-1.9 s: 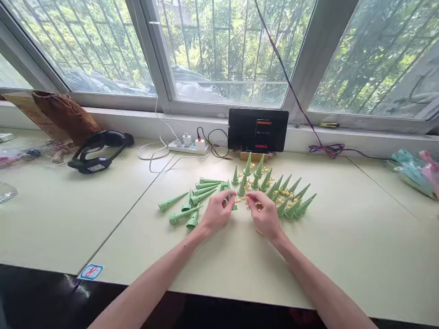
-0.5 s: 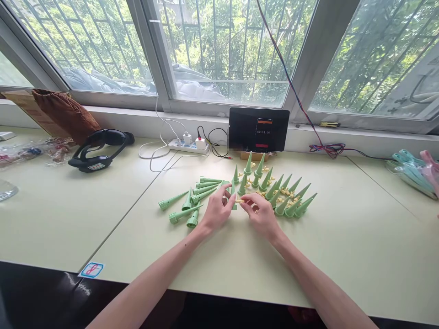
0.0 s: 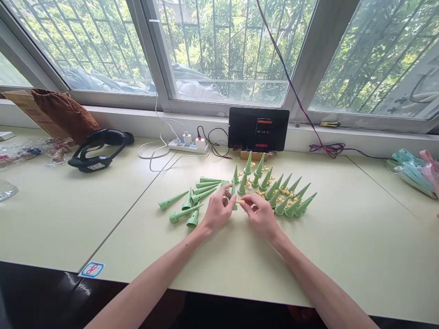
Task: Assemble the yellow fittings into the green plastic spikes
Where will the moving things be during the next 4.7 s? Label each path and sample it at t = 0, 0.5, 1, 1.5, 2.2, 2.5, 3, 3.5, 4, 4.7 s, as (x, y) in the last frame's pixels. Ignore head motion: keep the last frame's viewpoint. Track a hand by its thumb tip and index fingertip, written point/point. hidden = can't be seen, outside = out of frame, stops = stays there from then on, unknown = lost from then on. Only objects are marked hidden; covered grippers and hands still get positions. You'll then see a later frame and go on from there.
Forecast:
right hand: (241, 201)/(240, 203) (242, 200)/(244, 210) (244, 199)/(249, 214) (244, 198)/(251, 216) (240, 205)/(242, 205) (241, 204)/(242, 207) (243, 200)/(249, 215) (244, 199)/(247, 215) (243, 200)/(247, 216) (240, 204)/(241, 206)

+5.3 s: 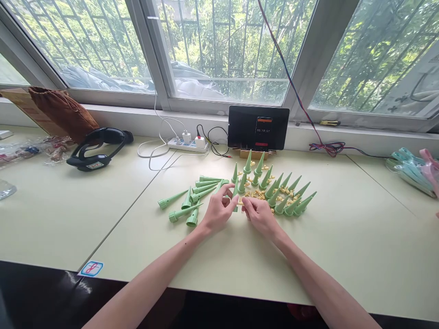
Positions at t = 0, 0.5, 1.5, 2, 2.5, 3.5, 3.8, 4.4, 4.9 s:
left hand: (239, 196)/(238, 188) (238, 195)/(235, 188) (239, 194)/(235, 188) (242, 197)/(239, 203) (243, 201)/(244, 203) (242, 198)/(241, 203) stops
right hand: (243, 198)/(246, 214) (240, 201)/(241, 207) (241, 202)/(241, 203) (242, 201)/(243, 208) (243, 200)/(247, 214) (242, 201)/(243, 208) (243, 201)/(245, 212) (241, 201)/(241, 206) (241, 203)/(242, 208)

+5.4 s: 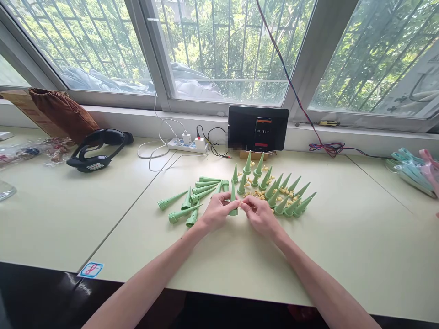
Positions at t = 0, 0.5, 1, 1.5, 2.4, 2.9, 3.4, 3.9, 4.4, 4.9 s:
green plastic spike: (233, 199) (234, 200) (234, 200) (234, 200) (230, 190) (241, 164) (245, 170) stops
green plastic spike: (225, 186) (225, 186) (225, 186) (225, 186) (225, 186) (225, 186) (225, 186) (225, 186) (225, 186) (232, 207)
left hand: (243, 200)/(240, 206) (243, 201)/(241, 206) (243, 201)/(240, 207) (244, 201)/(239, 207) (236, 193)/(233, 193) (248, 169)/(244, 166) (246, 176)/(244, 176) (240, 178)/(239, 170) (227, 184)/(224, 184) (231, 194)/(229, 197)

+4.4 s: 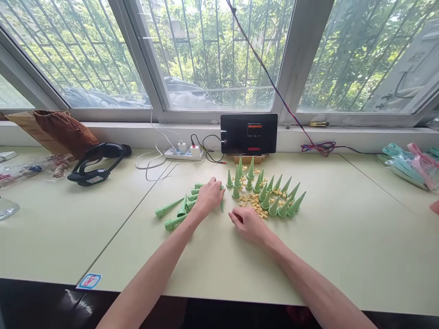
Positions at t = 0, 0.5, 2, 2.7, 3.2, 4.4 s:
green plastic spike: (222, 202) (226, 212) (224, 216) (227, 218) (228, 220) (232, 217)
left hand: (223, 189)/(221, 189) (227, 199)/(225, 203) (226, 198)/(230, 199) (230, 201)/(230, 206) (232, 201)/(229, 206) (236, 200)/(232, 209)
right hand: (232, 214)/(243, 221) (234, 210)/(243, 220) (246, 209)/(239, 204) (244, 208)/(238, 208) (241, 205)/(236, 207) (242, 199)/(241, 200)

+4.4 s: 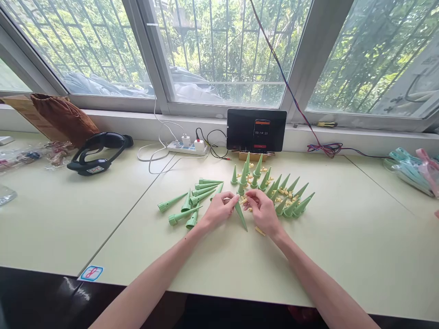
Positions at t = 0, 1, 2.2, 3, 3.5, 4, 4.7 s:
right hand: (247, 196)/(246, 197) (244, 199)/(246, 200) (244, 200)/(246, 207) (244, 202)/(244, 205) (245, 202)/(246, 206) (245, 201)/(247, 210) (242, 206)/(241, 201)

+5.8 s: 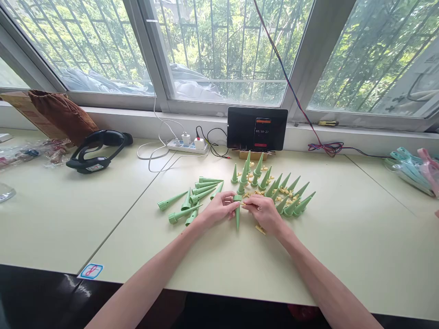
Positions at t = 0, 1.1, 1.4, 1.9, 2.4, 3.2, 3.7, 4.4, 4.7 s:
right hand: (243, 204)/(243, 210) (242, 202)/(245, 204) (243, 202)/(246, 199) (244, 202)/(242, 200) (245, 201)/(240, 200) (243, 202)/(242, 206) (243, 203)/(243, 208) (244, 202)/(245, 212) (245, 202)/(246, 212)

